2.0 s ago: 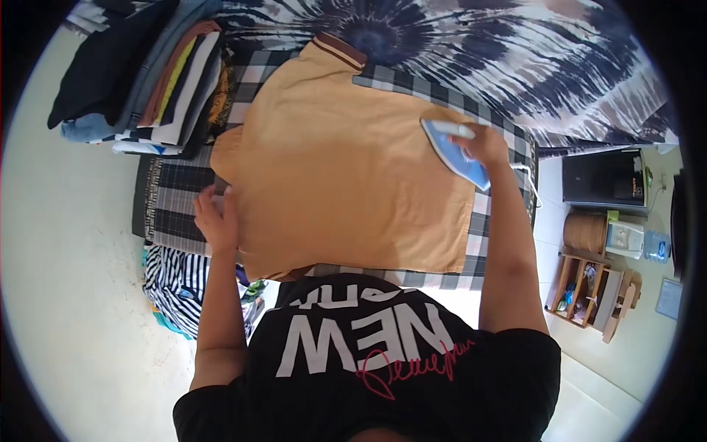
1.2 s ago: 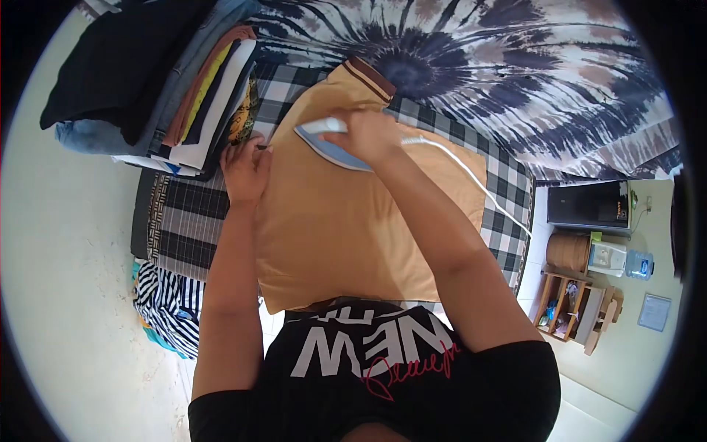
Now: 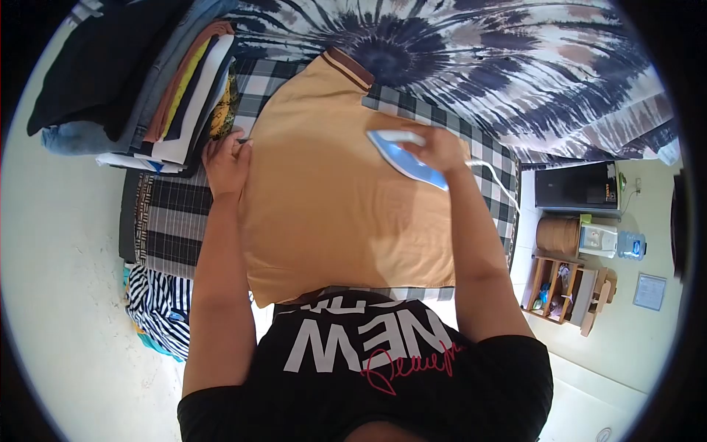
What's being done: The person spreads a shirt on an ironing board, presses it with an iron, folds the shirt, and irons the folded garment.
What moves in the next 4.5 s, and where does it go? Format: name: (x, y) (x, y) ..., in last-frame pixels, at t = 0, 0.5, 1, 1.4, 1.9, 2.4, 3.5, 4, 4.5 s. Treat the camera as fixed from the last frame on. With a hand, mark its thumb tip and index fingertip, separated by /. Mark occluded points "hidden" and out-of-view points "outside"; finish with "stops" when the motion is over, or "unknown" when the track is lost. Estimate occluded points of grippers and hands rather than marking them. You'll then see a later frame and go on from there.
blue and white iron: (409, 157) (314, 136) (458, 187) (406, 214) (274, 175) (433, 218) (432, 255) (465, 171) (430, 265)
left hand: (248, 145)/(241, 136) (247, 145)/(241, 137) (249, 145)/(242, 136) (244, 209)/(215, 188) (259, 242)/(224, 216) (260, 239)/(228, 216) unknown
right hand: (404, 147)/(406, 131) (311, 123)/(313, 111) (461, 170)/(468, 161) (410, 207)/(411, 186) (267, 168)/(270, 151) (438, 203)/(447, 191) (433, 253)/(444, 238) (466, 153)/(476, 150) (424, 280)/(425, 259)

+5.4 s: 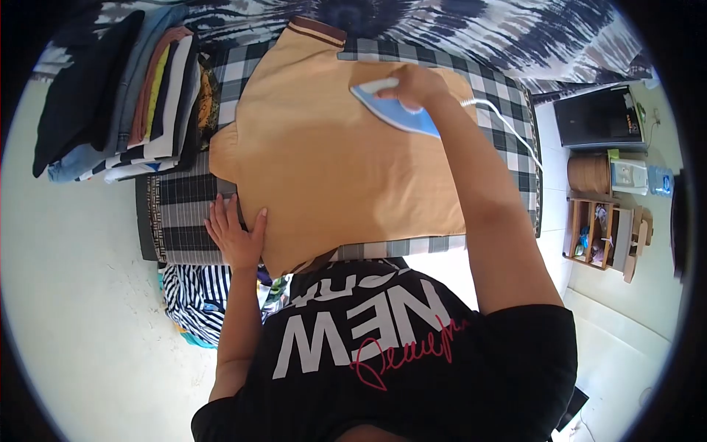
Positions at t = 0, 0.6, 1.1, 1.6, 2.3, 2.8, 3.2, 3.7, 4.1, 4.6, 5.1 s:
blue and white iron: (398, 106) (371, 182) (339, 84) (485, 145) (518, 173) (518, 173) (518, 173) (469, 179) (304, 196) (346, 188) (363, 180)
tan shirt with brown striped cuffs: (348, 155) (348, 155) (348, 155) (348, 155) (353, 152) (355, 127) (355, 131) (356, 123) stops
left hand: (263, 212)/(235, 196) (262, 212)/(234, 197) (264, 213)/(236, 197) (263, 216)/(238, 207) (273, 267)/(268, 261) (241, 144)/(253, 143) (247, 183)/(232, 178) (248, 193)/(237, 196) stops
right hand: (381, 95)/(395, 84) (360, 193)/(366, 170) (331, 74)/(348, 66) (486, 121)/(497, 126) (456, 234)/(457, 222) (482, 156)/(483, 142) (481, 152)/(488, 135) (474, 166)/(485, 156) (298, 197)/(306, 175) (346, 180)/(356, 159) (363, 168)/(380, 151)

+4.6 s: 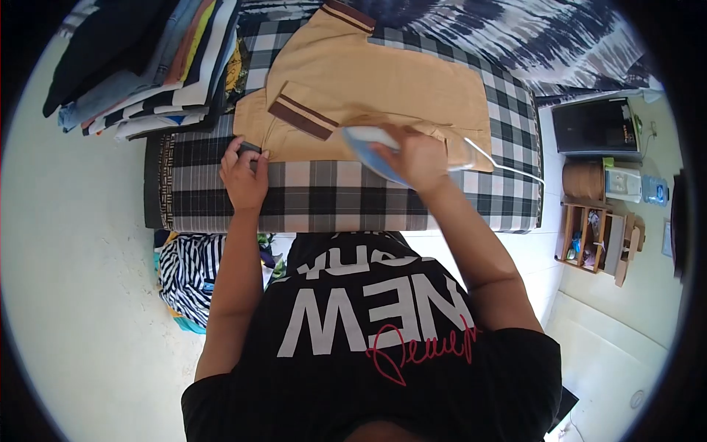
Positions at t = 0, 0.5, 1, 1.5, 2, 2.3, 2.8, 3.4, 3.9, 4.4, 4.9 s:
blue and white iron: (381, 151) (397, 144) (453, 170) (480, 170) (495, 167) (475, 153) (522, 139) (525, 133) (521, 135) (467, 113) (314, 107)
left hand: (268, 156)/(259, 162) (271, 157)/(262, 163) (274, 146)/(264, 157) (273, 144)/(263, 157) (270, 142)/(260, 156) (268, 144)/(259, 157) (271, 141)/(261, 144) (297, 139)/(289, 133) (323, 138)/(329, 123) (334, 152)/(333, 137) (285, 145)/(261, 129)
right hand: (379, 146)/(387, 128) (394, 137)/(408, 124) (451, 161)/(462, 151) (483, 160)/(491, 153) (493, 156)/(500, 148) (461, 144)/(469, 132) (516, 122)/(525, 118) (337, 140)/(329, 132) (510, 117)/(523, 108) (466, 105)/(465, 88) (316, 104)/(308, 88)

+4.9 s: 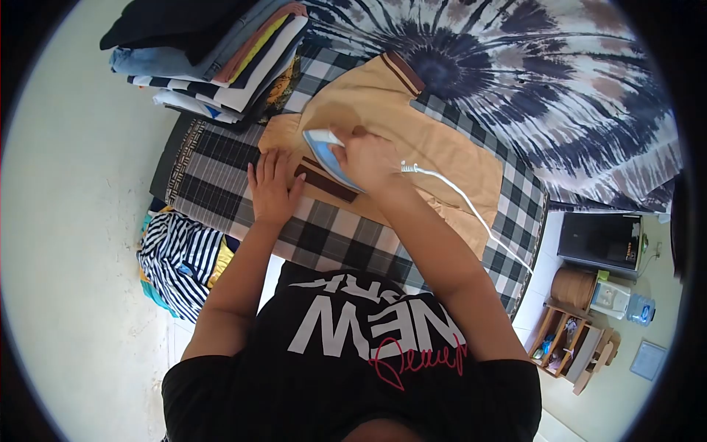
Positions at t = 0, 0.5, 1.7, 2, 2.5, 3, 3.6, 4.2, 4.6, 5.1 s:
blue and white iron: (335, 157) (433, 186) (524, 201) (532, 202) (532, 202) (532, 202) (490, 183) (352, 150) (419, 181) (338, 168)
tan shirt with brown striped cuffs: (395, 155) (395, 155) (395, 155) (401, 175) (394, 172) (383, 188) (383, 188) (383, 188) (377, 184) (384, 183)
left hand: (299, 176)/(284, 152) (301, 177)/(286, 153) (329, 119)/(319, 98) (378, 78)/(356, 64) (357, 86)/(357, 71) (310, 172)/(316, 158) (318, 113)/(308, 101) (326, 199)/(312, 193) (325, 164)/(319, 155) (305, 181)/(284, 145)
right hand: (340, 152)/(338, 133) (431, 174)/(434, 158) (529, 196)/(535, 190) (495, 162)/(496, 150) (500, 191)/(502, 187) (512, 220)/(517, 208) (502, 169)/(506, 160) (356, 140)/(362, 134) (427, 170)/(433, 155) (343, 168)/(342, 150)

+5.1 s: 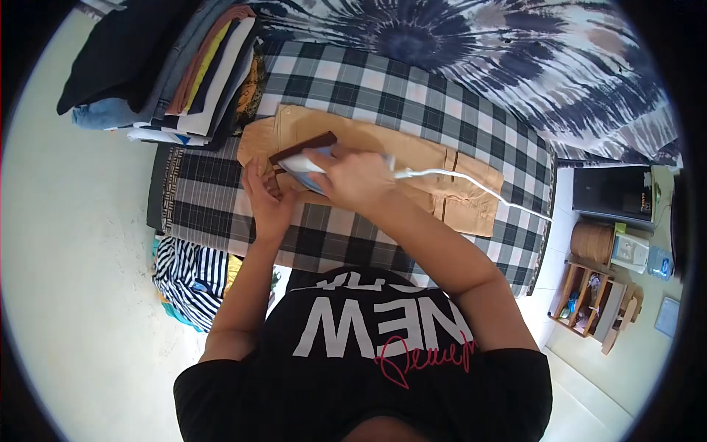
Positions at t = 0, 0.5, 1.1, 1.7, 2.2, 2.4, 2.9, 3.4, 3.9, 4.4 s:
blue and white iron: (318, 172) (375, 190) (449, 169) (507, 219) (525, 220) (525, 219) (524, 219) (513, 209) (297, 156) (372, 161)
tan shirt with brown striped cuffs: (381, 160) (381, 160) (381, 160) (381, 160) (381, 160) (381, 172) (339, 126) (328, 155) (323, 159) (323, 159)
left hand: (289, 188)/(260, 157) (290, 187)/(280, 158) (357, 161)/(344, 132) (375, 166)/(368, 134) (481, 236)/(489, 214) (491, 221)/(495, 209) (297, 139)/(321, 116) (257, 165)/(262, 157) (254, 175)/(248, 165) (259, 176)/(259, 162)
right hand: (322, 173)/(318, 152) (375, 187)/(376, 167) (456, 158)/(458, 142) (517, 207)/(524, 199) (537, 211)/(543, 207) (536, 209)/(542, 206) (535, 208)/(542, 203) (523, 195)/(528, 184) (302, 141)/(300, 122) (374, 146)/(374, 125)

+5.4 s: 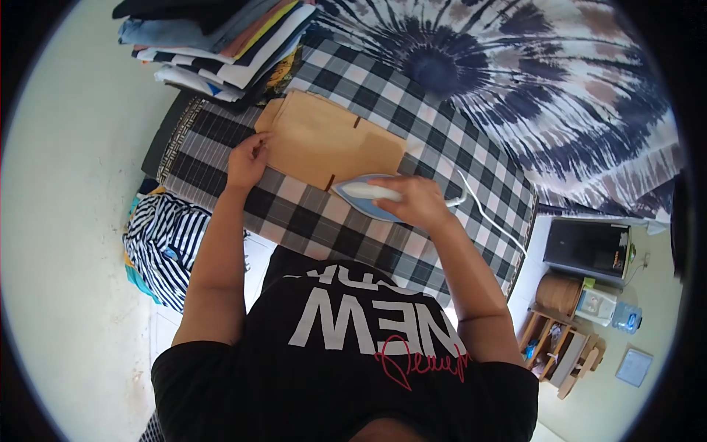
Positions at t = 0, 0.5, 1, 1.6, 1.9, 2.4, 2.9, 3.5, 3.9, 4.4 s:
blue and white iron: (376, 197) (481, 212) (490, 223) (490, 223) (490, 223) (462, 200) (391, 139) (387, 233) (430, 213) (434, 162)
tan shirt with brown striped cuffs: (331, 147) (331, 147) (342, 158) (451, 112) (405, 166) stops
left hand: (264, 153)/(270, 137) (356, 133)/(359, 111) (397, 141)/(399, 130) (405, 123)/(422, 116) (340, 210)/(344, 205) (349, 205)/(344, 199) (350, 201)/(345, 195) (345, 207)/(341, 202) (352, 210)/(355, 193) (354, 212)/(357, 197)
right hand: (385, 202)/(377, 183) (467, 202)/(475, 195) (388, 185)/(395, 189) (477, 178)/(479, 181) (434, 242)/(433, 229) (471, 194)/(473, 172) (392, 121)/(389, 105) (391, 235)/(388, 207) (436, 206)/(440, 183) (439, 147)/(438, 133)

